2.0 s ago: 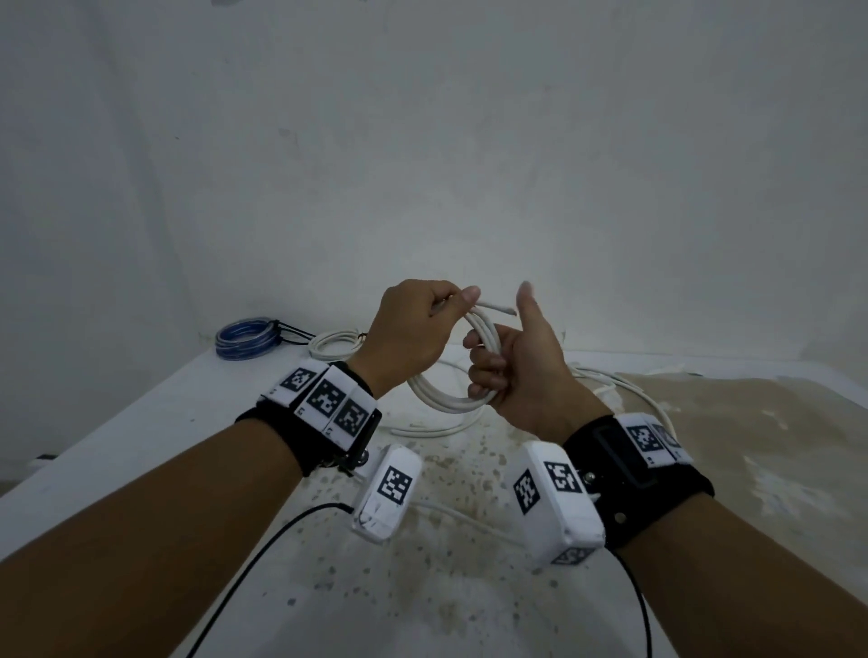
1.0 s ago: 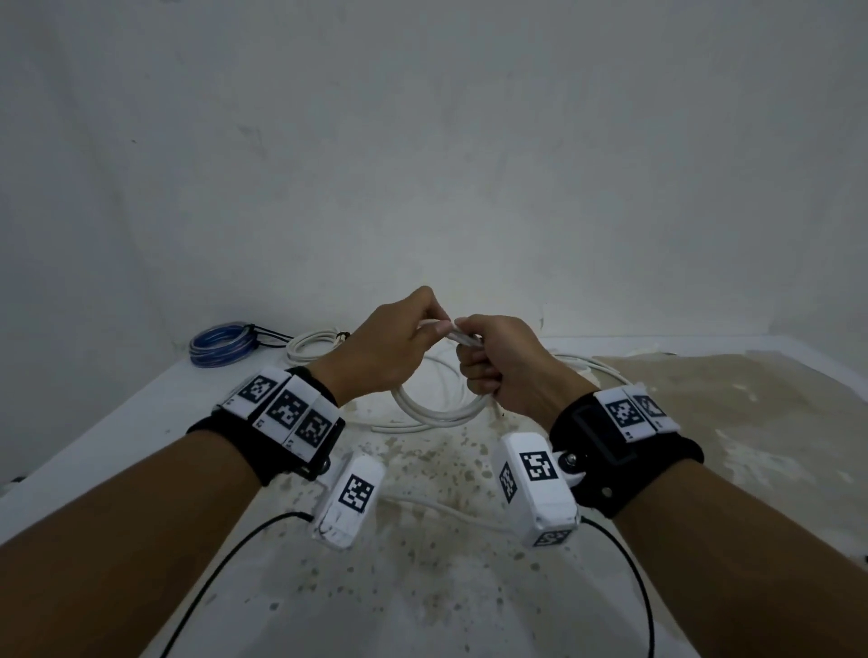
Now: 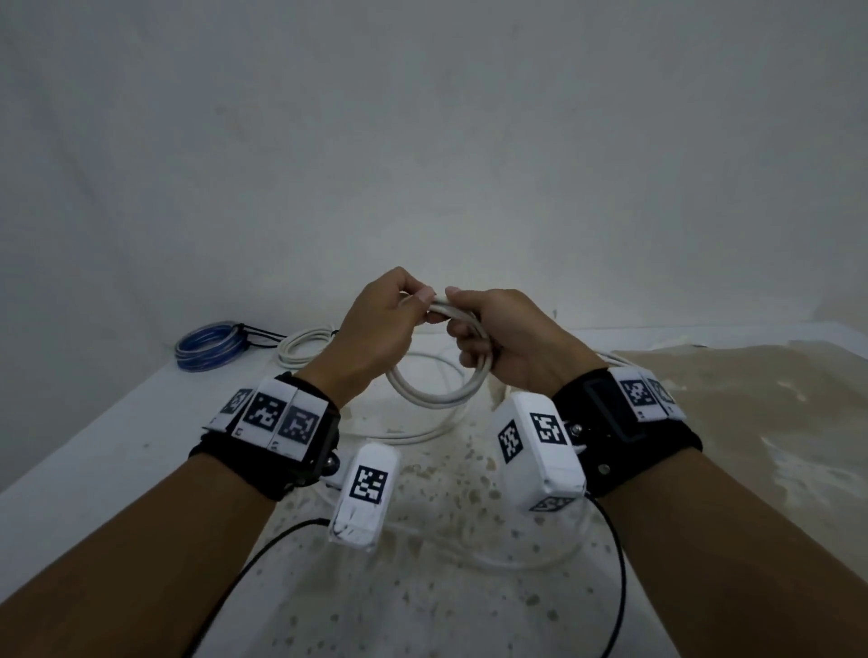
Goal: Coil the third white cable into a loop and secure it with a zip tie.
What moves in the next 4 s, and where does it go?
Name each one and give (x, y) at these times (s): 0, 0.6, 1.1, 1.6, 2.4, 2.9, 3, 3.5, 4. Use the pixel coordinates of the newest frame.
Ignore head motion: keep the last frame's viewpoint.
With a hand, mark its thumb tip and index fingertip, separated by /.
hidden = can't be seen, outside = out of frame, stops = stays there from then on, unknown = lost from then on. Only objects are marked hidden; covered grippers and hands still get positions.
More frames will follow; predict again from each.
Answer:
small coiled white cable: (438, 353) (425, 334) (458, 348) (473, 360) (707, 496) (710, 512) (705, 507) (671, 501) (637, 491)
black zip tie: hidden hidden hidden hidden outside outside outside outside (860, 556)
left hand: (422, 287)/(426, 301) (406, 277)/(406, 290) (439, 290)/(442, 309) (458, 302)/(457, 321) (722, 400)/(699, 425) (727, 408)/(702, 432) (723, 404)/(699, 432) (685, 404)/(662, 432) (646, 397)/(629, 422)
right hand: (449, 288)/(428, 314) (452, 313)/(432, 314) (462, 289)/(456, 322) (477, 301)/(467, 337) outside outside outside outside outside

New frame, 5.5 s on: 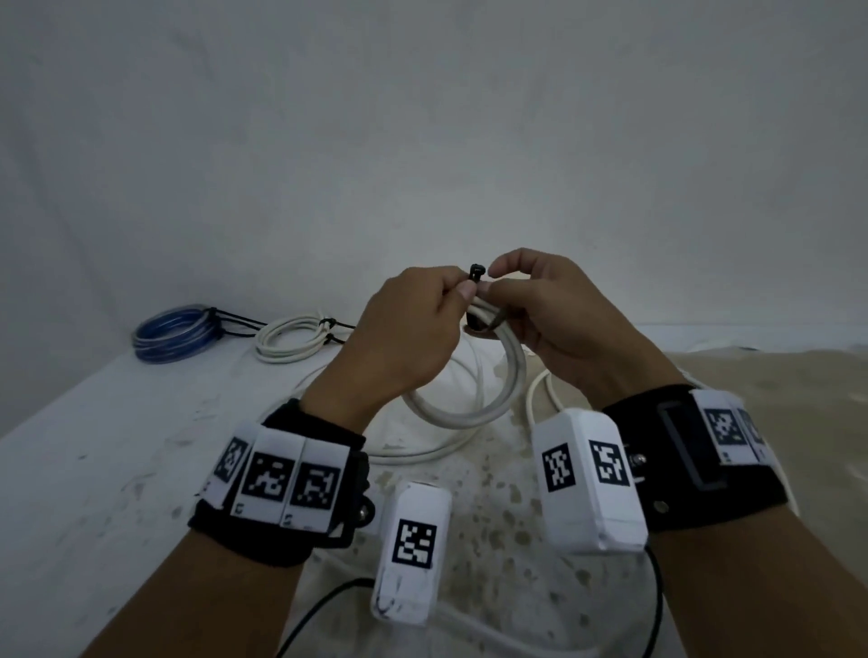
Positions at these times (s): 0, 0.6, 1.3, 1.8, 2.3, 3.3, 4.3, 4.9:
small coiled white cable: (465, 360) (409, 339) (437, 348) (428, 355) (435, 361) (463, 371) (489, 378) (493, 369)
black zip tie: (476, 288) (404, 275) (436, 286) (442, 291) (458, 300) (472, 285) (507, 294) (503, 263)
left hand: (472, 277)/(486, 306) (391, 248)/(405, 271) (409, 260)/(428, 284) (412, 265)/(429, 282) (445, 275)/(450, 293) (464, 275)/(472, 305) (501, 291)/(506, 282) (484, 274)/(493, 280)
right hand: (478, 290)/(487, 276) (430, 342)/(401, 285) (459, 255)/(437, 250) (465, 271)/(446, 268) (449, 275)/(461, 278) (465, 264)/(465, 284) (496, 290)/(491, 302) (491, 249)/(501, 275)

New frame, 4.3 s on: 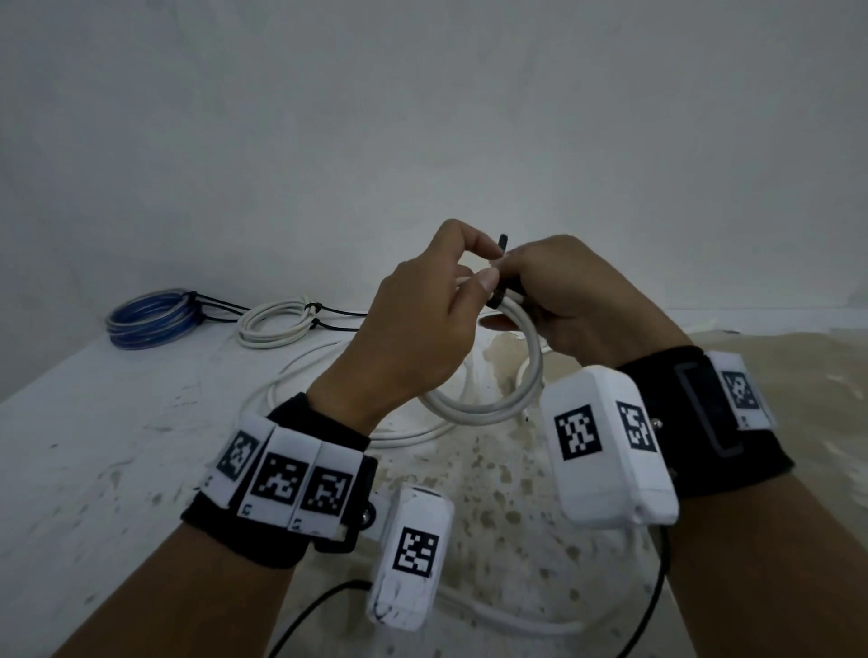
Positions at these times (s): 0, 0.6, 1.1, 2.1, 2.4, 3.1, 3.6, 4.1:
small coiled white cable: (480, 357) (486, 347) (474, 344) (468, 356) (464, 363) (441, 355) (451, 362) (439, 378)
black zip tie: (499, 271) (497, 239) (476, 210) (491, 260) (484, 272) (455, 277) (473, 258) (459, 301)
left hand: (494, 266)/(498, 257) (476, 249)/(485, 256) (449, 251)/(462, 283) (474, 271)/(471, 300) (469, 285)/(461, 315) (435, 264)/(447, 287) (446, 279)/(444, 309) (436, 288)/(438, 299)
right hand: (487, 268)/(482, 280) (483, 225)/(492, 252) (457, 210)/(478, 229) (475, 257)/(490, 273) (469, 274)/(482, 288) (440, 272)/(435, 294) (453, 270)/(463, 288) (438, 318)/(438, 323)

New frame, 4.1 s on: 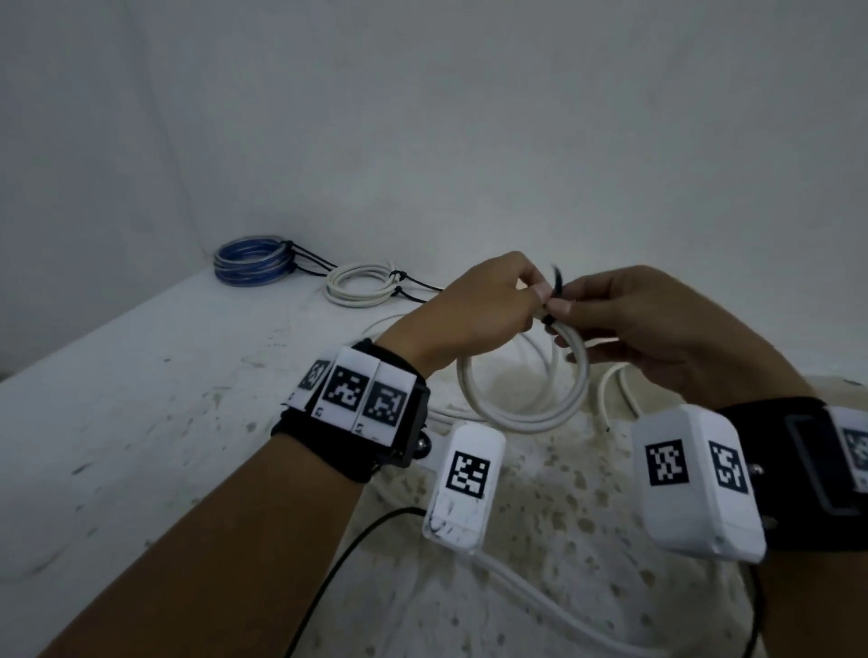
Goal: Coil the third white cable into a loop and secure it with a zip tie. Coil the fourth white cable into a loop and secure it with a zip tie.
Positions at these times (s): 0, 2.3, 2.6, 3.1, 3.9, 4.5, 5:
small coiled white cable: (522, 369) (368, 277) stops
black zip tie: (553, 294) (423, 278) stops
long loose white cable: (617, 369) (617, 369) (617, 369) (617, 369) (811, 414) (759, 339) outside
left hand: (547, 278)/(546, 290) (332, 341)/(317, 361) (368, 380)/(340, 337) (544, 421)/(530, 385) (546, 308)/(525, 327) (534, 347)/(539, 357) (607, 317)/(599, 254)
right hand: (548, 310)/(542, 315) (505, 312)/(527, 320) (629, 410)/(677, 440) (650, 441)/(690, 457) (674, 425)/(704, 456) (809, 343)/(838, 389) outside/(866, 246)

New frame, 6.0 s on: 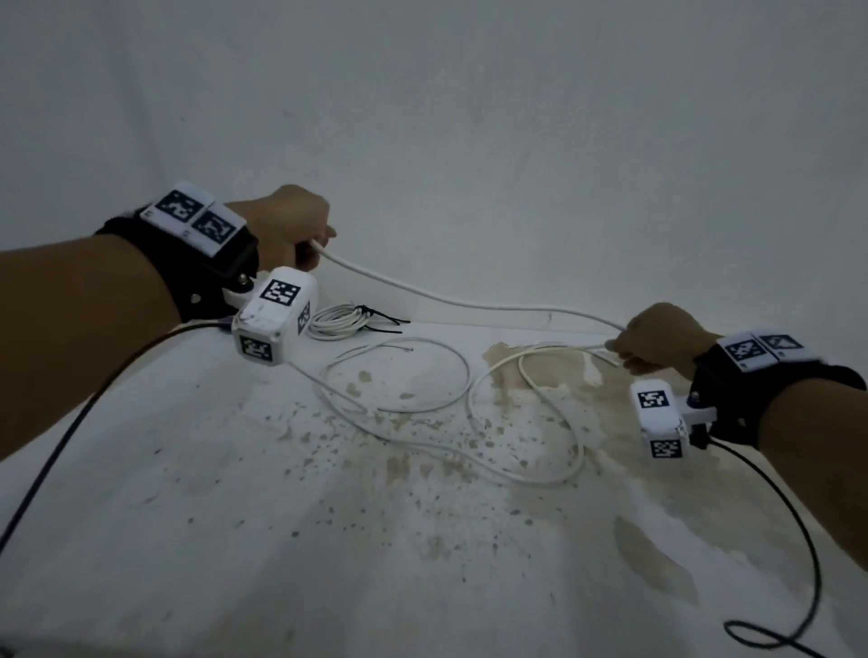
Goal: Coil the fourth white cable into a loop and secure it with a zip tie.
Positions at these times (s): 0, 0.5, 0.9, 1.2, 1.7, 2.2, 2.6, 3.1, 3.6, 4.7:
long loose white cable: (468, 304) (427, 250) (409, 281) (411, 320) (441, 326) (537, 240) (497, 247) (583, 244) (618, 331) (563, 380)
left hand: (322, 214)/(337, 235) outside/(321, 75) outside/(355, 50) (408, 115)/(360, 189) (458, 245)/(426, 293) (404, 338)/(377, 357) (395, 138)/(398, 169) (440, 192)/(446, 192) (521, 220)/(514, 237) (509, 271)/(510, 328)
right hand: (611, 350)/(624, 361) (598, 307)/(603, 307) (589, 306)/(602, 321) (551, 288)/(530, 305) (479, 235)/(475, 245) (607, 153)/(598, 172) (584, 231)/(572, 248) (644, 249)/(630, 262) (639, 231)/(630, 271) (537, 285)/(545, 302)

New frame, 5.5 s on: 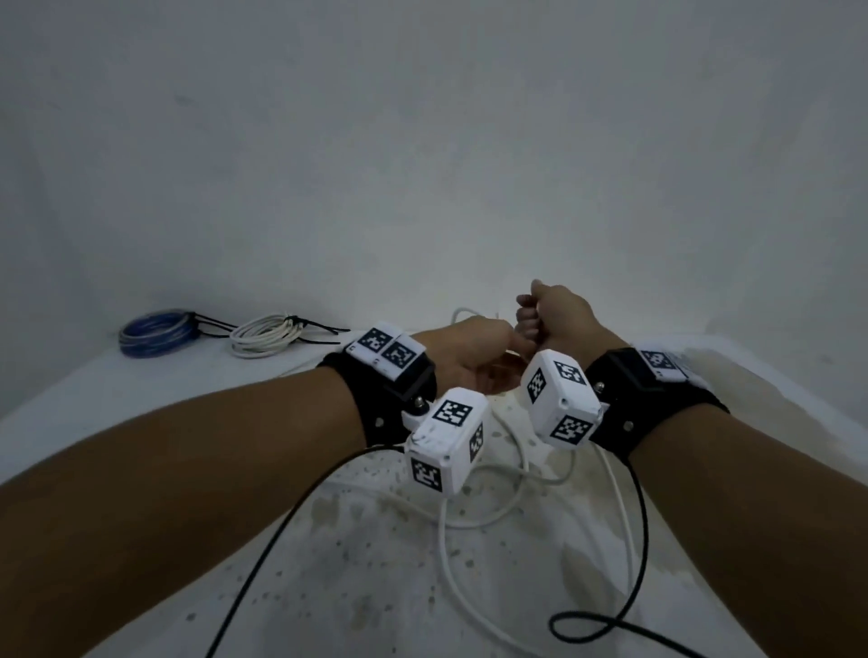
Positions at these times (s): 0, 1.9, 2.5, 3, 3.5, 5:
long loose white cable: (542, 475) (439, 419) (373, 370) (377, 348) (378, 335) (379, 334)
left hand: (531, 364)/(535, 356) (327, 347)/(355, 362) (382, 260)/(389, 290) (368, 269)/(377, 283) (372, 251)/(387, 261) (365, 261)/(374, 280)
right hand: (534, 286)/(523, 302) (570, 303)/(537, 329) (385, 253)/(370, 287) (421, 267)/(393, 269) (407, 253)/(388, 262) (448, 264)/(434, 269)

